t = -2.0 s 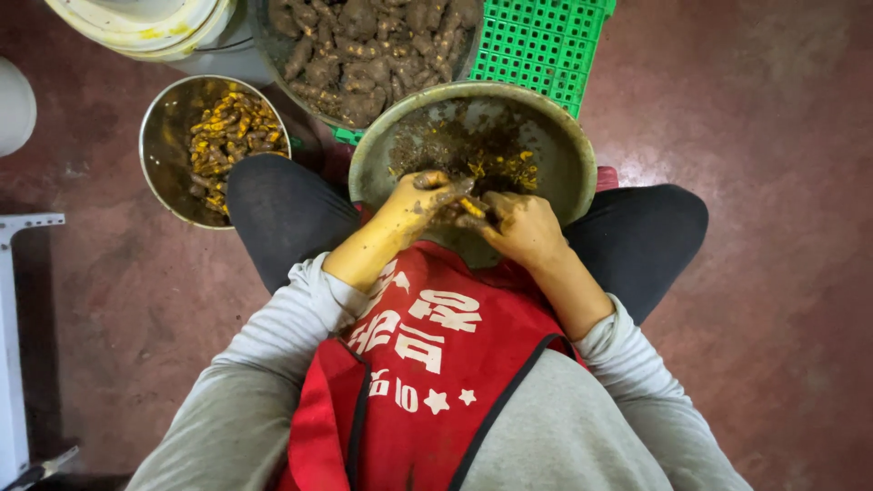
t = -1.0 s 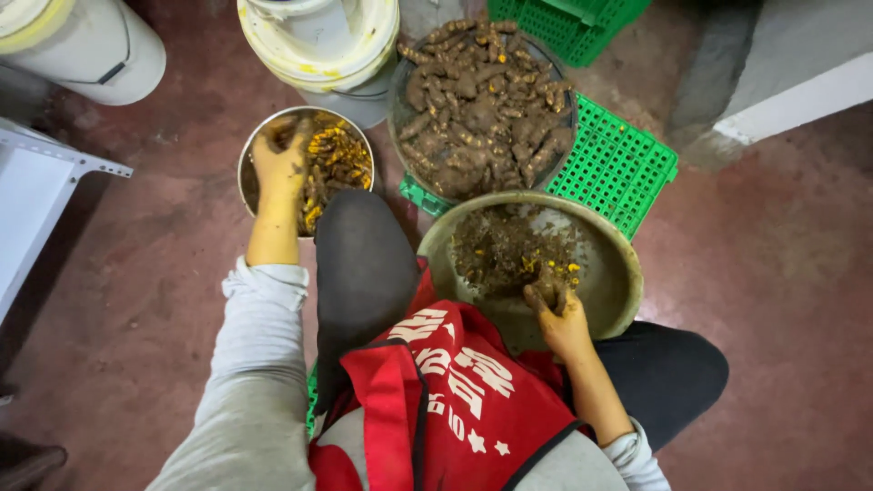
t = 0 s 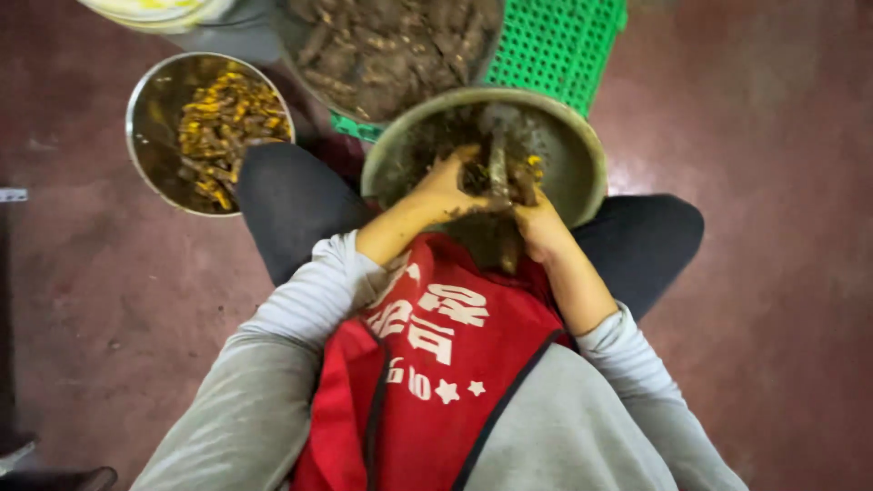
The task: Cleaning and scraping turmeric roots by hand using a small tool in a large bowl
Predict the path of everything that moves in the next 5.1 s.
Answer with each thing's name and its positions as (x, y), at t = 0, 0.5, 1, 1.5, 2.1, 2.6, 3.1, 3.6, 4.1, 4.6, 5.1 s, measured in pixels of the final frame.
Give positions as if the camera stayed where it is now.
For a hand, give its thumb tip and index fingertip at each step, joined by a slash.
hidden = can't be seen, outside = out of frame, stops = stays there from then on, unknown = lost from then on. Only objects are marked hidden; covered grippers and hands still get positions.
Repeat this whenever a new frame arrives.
large metal basin: (484, 177) (484, 177) (484, 177) (488, 182) (485, 180) (526, 130) (536, 126) (508, 148) (492, 148) stops
small muddy knife: (501, 184) (506, 220) (548, 188) hidden hidden (532, 168) (532, 168) (532, 168) (504, 130) (513, 134) (522, 139)
left hand: (499, 210)/(483, 151) (495, 187)/(459, 146) (455, 200)/(449, 167) (455, 151)/(442, 105) (440, 113)/(443, 85) (502, 17)/(491, 6) (498, 57)/outside (435, 80)/(441, 24) outside outside outside
right hand: (489, 207)/(498, 175) (498, 238)/(499, 178) (506, 218)/(522, 175) (507, 209)/(526, 184) (509, 248)/(506, 182) (558, 215)/(579, 183) (535, 206)/(553, 163) (505, 180)/(514, 159) (474, 182)/(484, 137) (488, 192)/(482, 179) (492, 195)/(497, 190)

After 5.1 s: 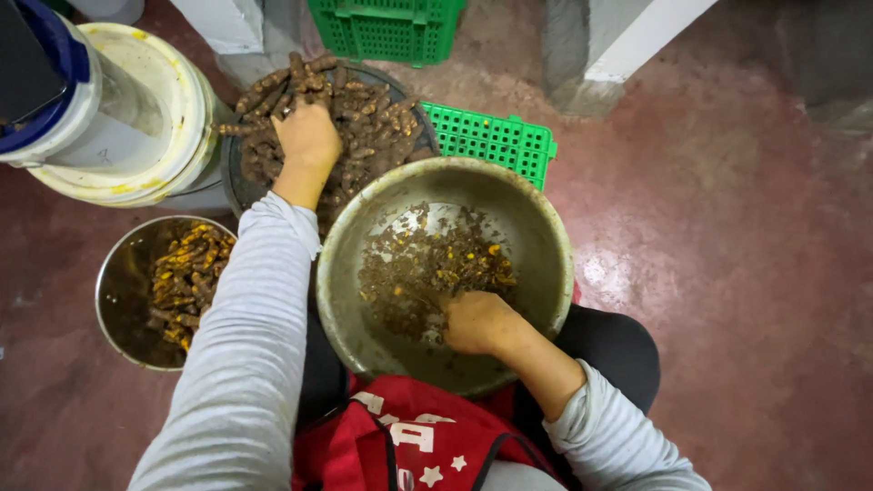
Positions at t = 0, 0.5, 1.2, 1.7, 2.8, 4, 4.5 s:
small muddy knife: (449, 304) (455, 315) (466, 318) (469, 297) (471, 370) (425, 333) (432, 310)
left hand: (328, 130)/(321, 114) (281, 106)/(264, 89) (344, 136)/(335, 121) (356, 132)/(343, 116) (407, 214)/(447, 227) (387, 204)/(452, 213) (432, 225)/(437, 210)
right hand: (448, 332)/(455, 322) (460, 319)/(448, 286) (464, 317)/(456, 295) (464, 314)/(453, 287) (460, 311)/(447, 271) (450, 318)/(444, 279) (456, 297)/(450, 263)

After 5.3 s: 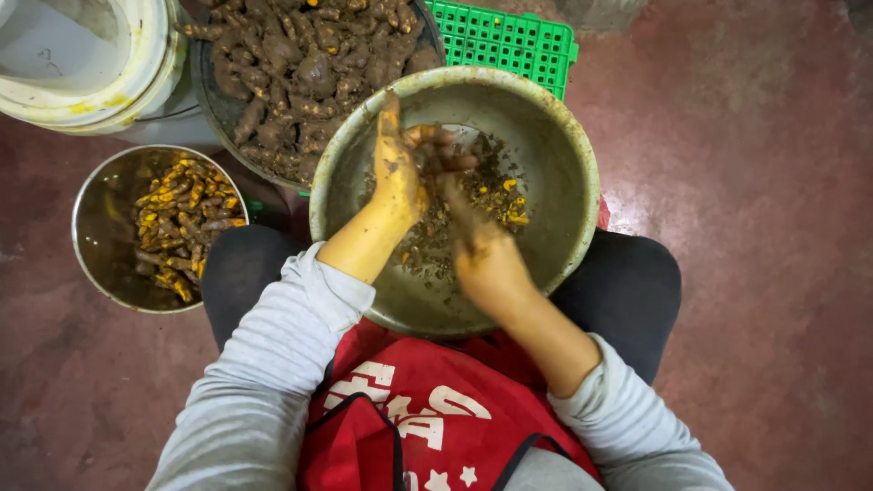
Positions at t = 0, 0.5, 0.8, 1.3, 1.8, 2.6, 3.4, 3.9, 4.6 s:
small muddy knife: (454, 203) (429, 201) (425, 201) (458, 187) (448, 207) (485, 172) (455, 177) (437, 198) (448, 179)
small muddy turmeric root: (427, 160) (419, 161) (417, 160) (421, 159) (434, 149) (433, 142) (421, 147) (426, 146) (429, 145)
left hand: (439, 141)/(453, 132) (367, 92)/(446, 138) (399, 139)/(442, 122) (409, 119)/(441, 121) (432, 133)/(442, 151) (427, 115)/(443, 114) (402, 95)/(451, 108) (404, 104)/(445, 115) (409, 107)/(449, 112)
right hand: (452, 229)/(439, 182) (449, 234)/(437, 193) (444, 243)/(432, 206) (458, 235)/(444, 193) (464, 236)/(447, 199) (474, 219)/(468, 182) (473, 218)/(457, 174) (453, 240)/(433, 184) (459, 222)/(444, 166)

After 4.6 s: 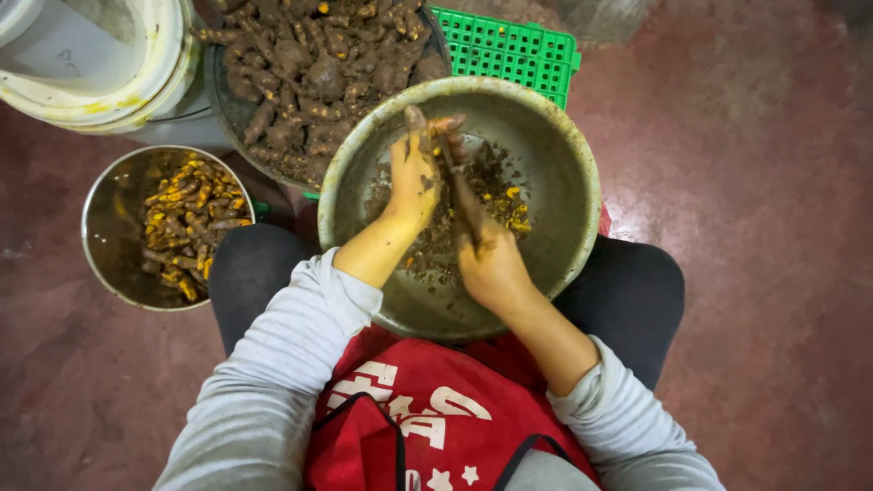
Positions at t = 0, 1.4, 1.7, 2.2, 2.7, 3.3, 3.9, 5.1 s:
small muddy knife: (456, 181) (457, 178) (437, 202) (451, 182) (466, 177) (441, 205) (463, 186) (464, 176)
small muddy turmeric root: (436, 149) (426, 154) (431, 158) (438, 150) (441, 155) (433, 164) (435, 163) (448, 184)
left hand: (418, 111)/(457, 117) (392, 99)/(452, 115) (395, 107)/(450, 116) (414, 109)/(458, 106) (411, 113)/(455, 114) (413, 124)/(460, 130) (407, 133)/(456, 139) (454, 182)/(491, 141)
right hand: (465, 223)/(452, 168) (467, 230)/(457, 182) (450, 246)/(438, 201) (470, 227)/(456, 174) (469, 223)/(456, 181) (453, 242)/(441, 200) (463, 238)/(451, 191) (473, 201)/(484, 144)

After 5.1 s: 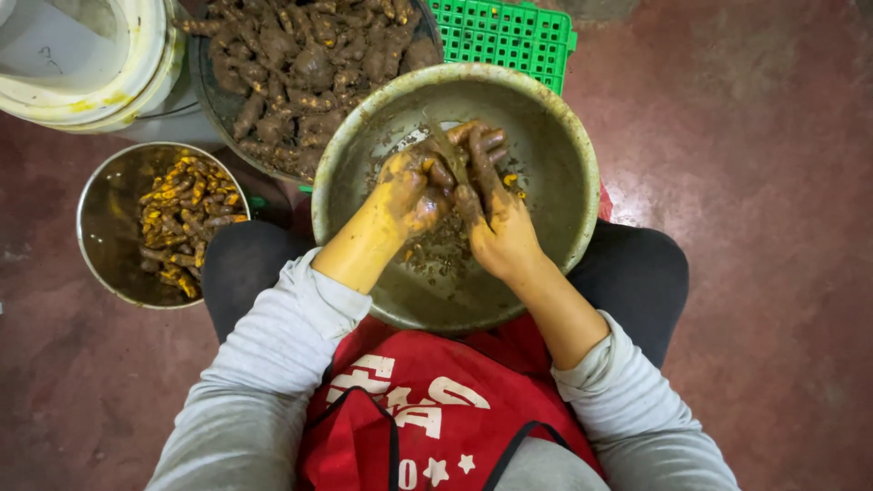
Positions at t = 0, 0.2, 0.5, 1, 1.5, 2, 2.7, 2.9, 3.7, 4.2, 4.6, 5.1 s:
small muddy knife: (454, 164) (453, 163) (458, 165) (451, 172) (445, 169) (470, 158) (450, 168) (472, 156) (468, 171) (474, 157) (481, 143) (480, 145)
small muddy turmeric root: (441, 172) (441, 175) (443, 179) (445, 169) (446, 165) (444, 149) (444, 162) (451, 160) (451, 166) (456, 160) (472, 152) (470, 155)
left hand: (446, 170)/(483, 126) (452, 171)/(483, 127) (448, 167)/(476, 125) (482, 195)/(472, 124) (471, 185)/(457, 108) (453, 171)/(450, 134) (461, 187)/(469, 119) (483, 196)/(479, 130) (452, 191)/(441, 91) (469, 163)/(467, 146) (467, 183)/(471, 166) (467, 184)/(478, 158)
right hand: (464, 189)/(473, 129) (460, 184)/(462, 134) (468, 185)/(465, 140) (461, 193)/(463, 137) (459, 192)/(458, 141) (474, 174)/(473, 134) (460, 187)/(475, 124) (469, 174)/(470, 126) (462, 182)/(458, 144) (469, 172)/(475, 131) (475, 164)/(473, 142) (484, 163)/(482, 145)

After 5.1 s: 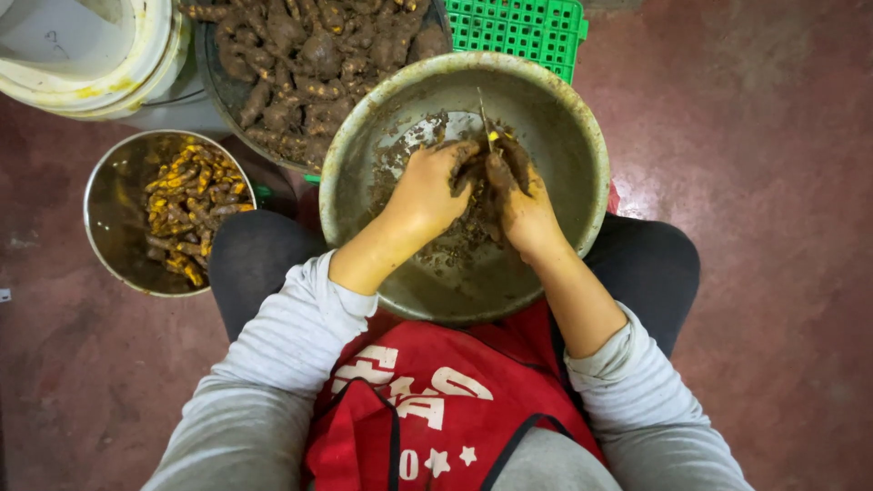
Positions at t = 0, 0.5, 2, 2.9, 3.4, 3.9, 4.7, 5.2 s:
small muddy knife: (488, 138) (492, 139) (443, 202) stops
left hand: (476, 177)/(487, 151) (476, 176)/(479, 157) (441, 277)/(436, 251) (430, 251)/(423, 228) outside unknown
right hand: (493, 156)/(491, 138) (502, 152)/(493, 170) (488, 213)/(503, 204) (479, 276)/(483, 231) (494, 255)/(485, 222) (494, 261)/(479, 221) (470, 285)/(466, 261) (476, 276)/(472, 250)

